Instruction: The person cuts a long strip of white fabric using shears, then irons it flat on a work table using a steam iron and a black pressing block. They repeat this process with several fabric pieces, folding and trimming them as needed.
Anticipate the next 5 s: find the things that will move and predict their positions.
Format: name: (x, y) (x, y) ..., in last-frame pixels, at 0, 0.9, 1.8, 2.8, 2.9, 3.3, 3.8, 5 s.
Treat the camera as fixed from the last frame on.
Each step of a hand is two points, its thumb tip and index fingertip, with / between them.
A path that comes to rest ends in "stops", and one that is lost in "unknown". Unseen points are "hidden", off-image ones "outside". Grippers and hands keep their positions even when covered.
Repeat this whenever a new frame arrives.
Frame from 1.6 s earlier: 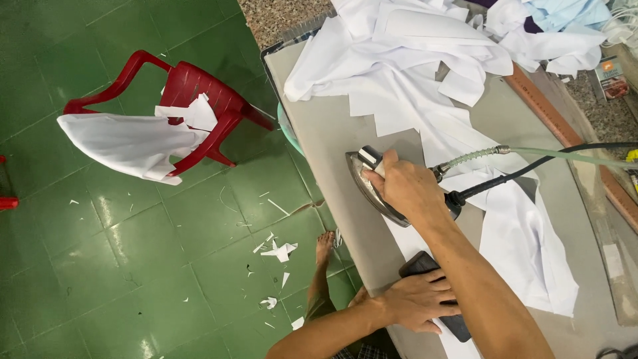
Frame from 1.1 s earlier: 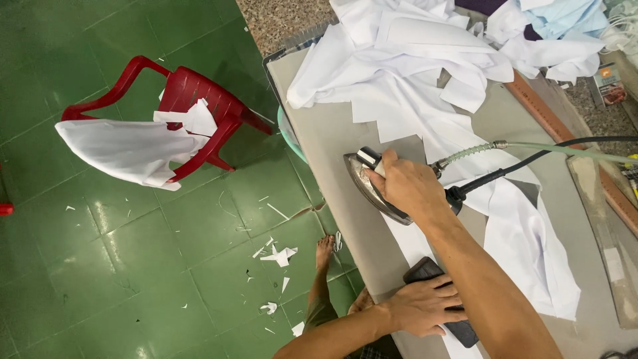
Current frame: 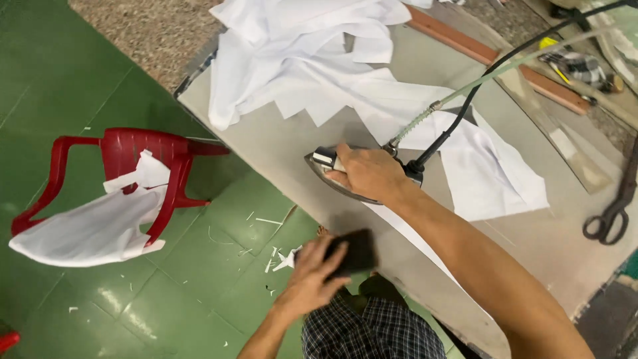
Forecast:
steam iron: (349, 175) (521, 314) (630, 336) (602, 337) stops
black pressing block: (339, 255) (434, 244) (585, 288) (580, 290) stops
white fabric strip with square ends: (414, 239) (414, 239) (414, 239) (414, 239) (414, 239) (461, 212) (585, 87) (515, 110)
white fabric strip with rounded ends: hidden hidden hidden (498, 143) (498, 143) (498, 143) hidden (482, 142)
left hand: (350, 280)/(345, 245) (442, 270)/(474, 258) (587, 325)/(620, 310) (358, 205)/(355, 185) (358, 201)/(359, 184) (367, 179)/(351, 132) (422, 122)/(430, 108) (478, 176)/(480, 171)
right hand: (328, 173)/(344, 157) (523, 330)/(534, 325) outside (382, 242)/(403, 226) (364, 218)/(387, 204) (398, 150)/(402, 147) outside (547, 193)/(546, 182)

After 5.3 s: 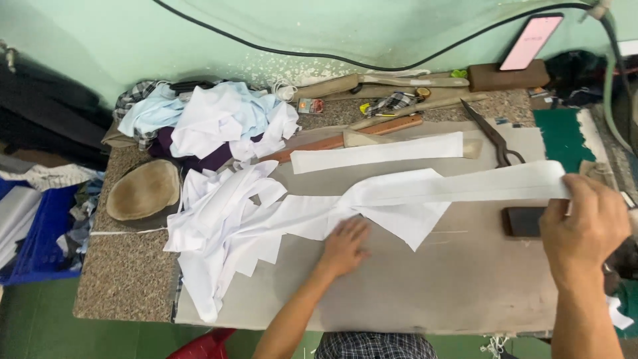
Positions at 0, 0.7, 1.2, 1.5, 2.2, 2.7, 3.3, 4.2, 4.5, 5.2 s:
steam iron: (598, 242) (598, 242) (598, 242) (598, 242) (616, 225) (605, 236) (462, 253) (345, 260) (345, 261) (317, 257)
black pressing block: (526, 221) (526, 221) (526, 221) (526, 221) (542, 219) (459, 277) (490, 337) (440, 300) (447, 283) (403, 266)
white fabric strip with rounded ends: (461, 186) (385, 250) (380, 282) (393, 276) stops
left hand: (370, 252)/(371, 225) (354, 244)/(357, 239) (294, 255)/(287, 247) (314, 264)/(313, 260) (555, 237)/(562, 210) (475, 302)/(452, 274) outside/(494, 328) unknown
right hand: (574, 188)/(567, 178) (374, 281)/(392, 200) (444, 296)/(439, 277) (478, 286)/(476, 270) (619, 259)/outside (623, 223)/(623, 222) (464, 260)/(453, 234) (321, 265)/(322, 245) (317, 272)/(326, 250) (289, 264)/(297, 242)

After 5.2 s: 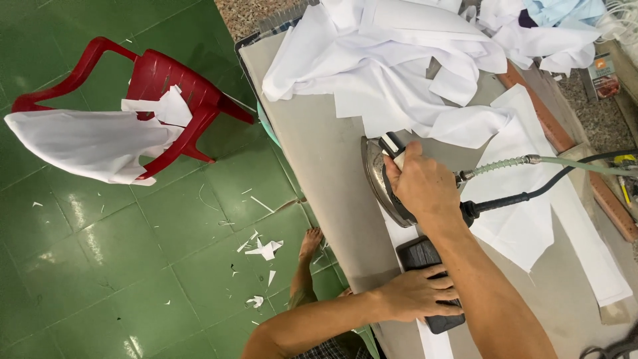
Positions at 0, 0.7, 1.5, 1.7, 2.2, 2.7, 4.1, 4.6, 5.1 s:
steam iron: (391, 182) (396, 191) (388, 178) (390, 178) (391, 175) (389, 171) (411, 225) (440, 313) (437, 317)
black pressing block: (431, 284) (425, 285) (427, 284) (424, 284) (426, 286) (431, 295) (354, 142) (376, 183) (376, 183)
left hand: (421, 325)/(464, 309) (427, 328)/(462, 310) (425, 327)/(460, 309) (423, 325)/(457, 310) (419, 301)/(453, 301) (439, 355)/(471, 309) (367, 171)/(386, 140) outside outside
right hand: (386, 159)/(416, 154) (386, 165)/(411, 168) (380, 152)/(407, 147) (379, 153)/(407, 151) (385, 153)/(405, 150) (385, 154)/(406, 149) (401, 210)/(420, 214) (428, 289)/(443, 293) (426, 291)/(446, 296)

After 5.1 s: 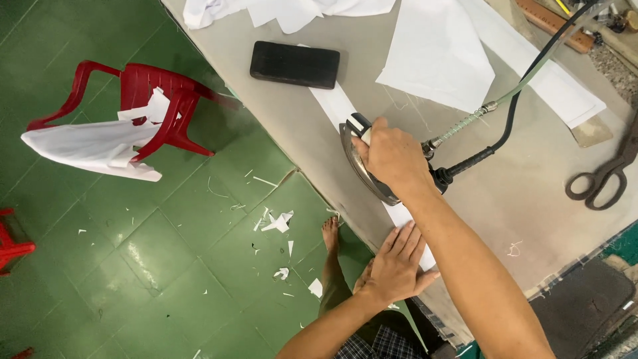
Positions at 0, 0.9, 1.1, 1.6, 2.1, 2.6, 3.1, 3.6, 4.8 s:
steam iron: (374, 162) (384, 174) (383, 175) (388, 178) (409, 215) (409, 216) (412, 215) (420, 232) (539, 316)
black pressing block: (294, 65) (294, 65) (294, 65) (294, 65) (294, 65) (295, 61) (315, 83) (354, 130) (480, 247)
left hand: (439, 270)/(425, 230) (430, 275)/(427, 248) (436, 279)/(431, 245) (431, 276)/(433, 249) (368, 277)/(375, 263) (293, 109)/(295, 76) (304, 103)/(340, 78) (341, 149)/(380, 130) (460, 259)/(503, 258)
right hand: (355, 137)/(380, 141) (370, 159)/(390, 162) (370, 159)/(388, 161) (374, 165)/(395, 165) (398, 203)/(420, 207) (394, 210)/(422, 210) (399, 206)/(418, 207) (411, 224)/(430, 229) (592, 313)/(602, 333)

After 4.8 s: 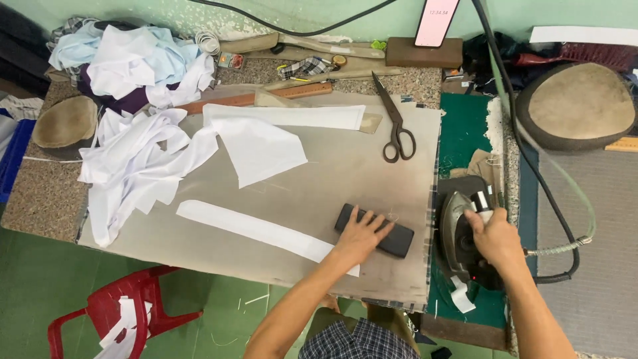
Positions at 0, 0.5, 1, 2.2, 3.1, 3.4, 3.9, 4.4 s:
steam iron: (469, 237) (475, 221) (462, 221) stops
black pressing block: (375, 230) (374, 200) (362, 181) (313, 173) (357, 172) (338, 165) stops
white fabric strip with rounded ends: (269, 233) (269, 233) (269, 233) (247, 133) (283, 115) stops
large white fabric piece: (189, 152) (189, 152) (189, 152) (189, 152) (189, 152) (189, 152) (208, 162) (226, 178)
left hand: (371, 248)/(391, 226) (308, 242)/(309, 234) (210, 240)/(202, 228) (216, 197)/(226, 185) (258, 163)/(254, 144) (273, 207)/(263, 179) (189, 190)/(190, 186) (184, 186)/(181, 172)
right hand: (464, 214)/(490, 219) (432, 239)/(452, 209) (314, 195)/(328, 177) (244, 96)/(251, 103) (343, 173)/(351, 159) (312, 168)/(316, 153) (277, 210)/(282, 207) (346, 196)/(349, 201)

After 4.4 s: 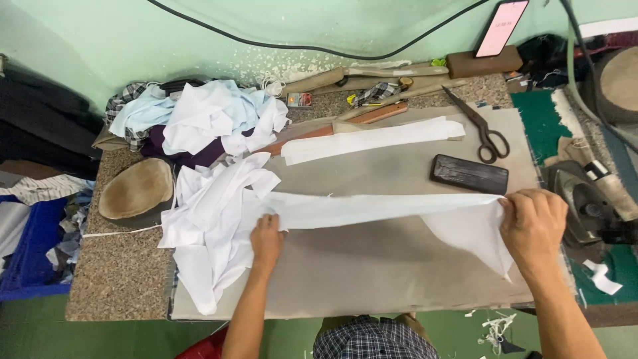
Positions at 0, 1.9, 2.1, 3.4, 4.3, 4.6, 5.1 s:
large white fabric piece: (329, 211) (254, 145) (308, 195) (337, 235) (328, 261) (321, 253) (319, 251)
right hand: (502, 196)/(505, 200) (479, 135)/(467, 123) (489, 188)/(472, 170) (474, 262)/(498, 242) (445, 253)/(454, 229) (419, 246)/(429, 227) (520, 249)/(541, 237)

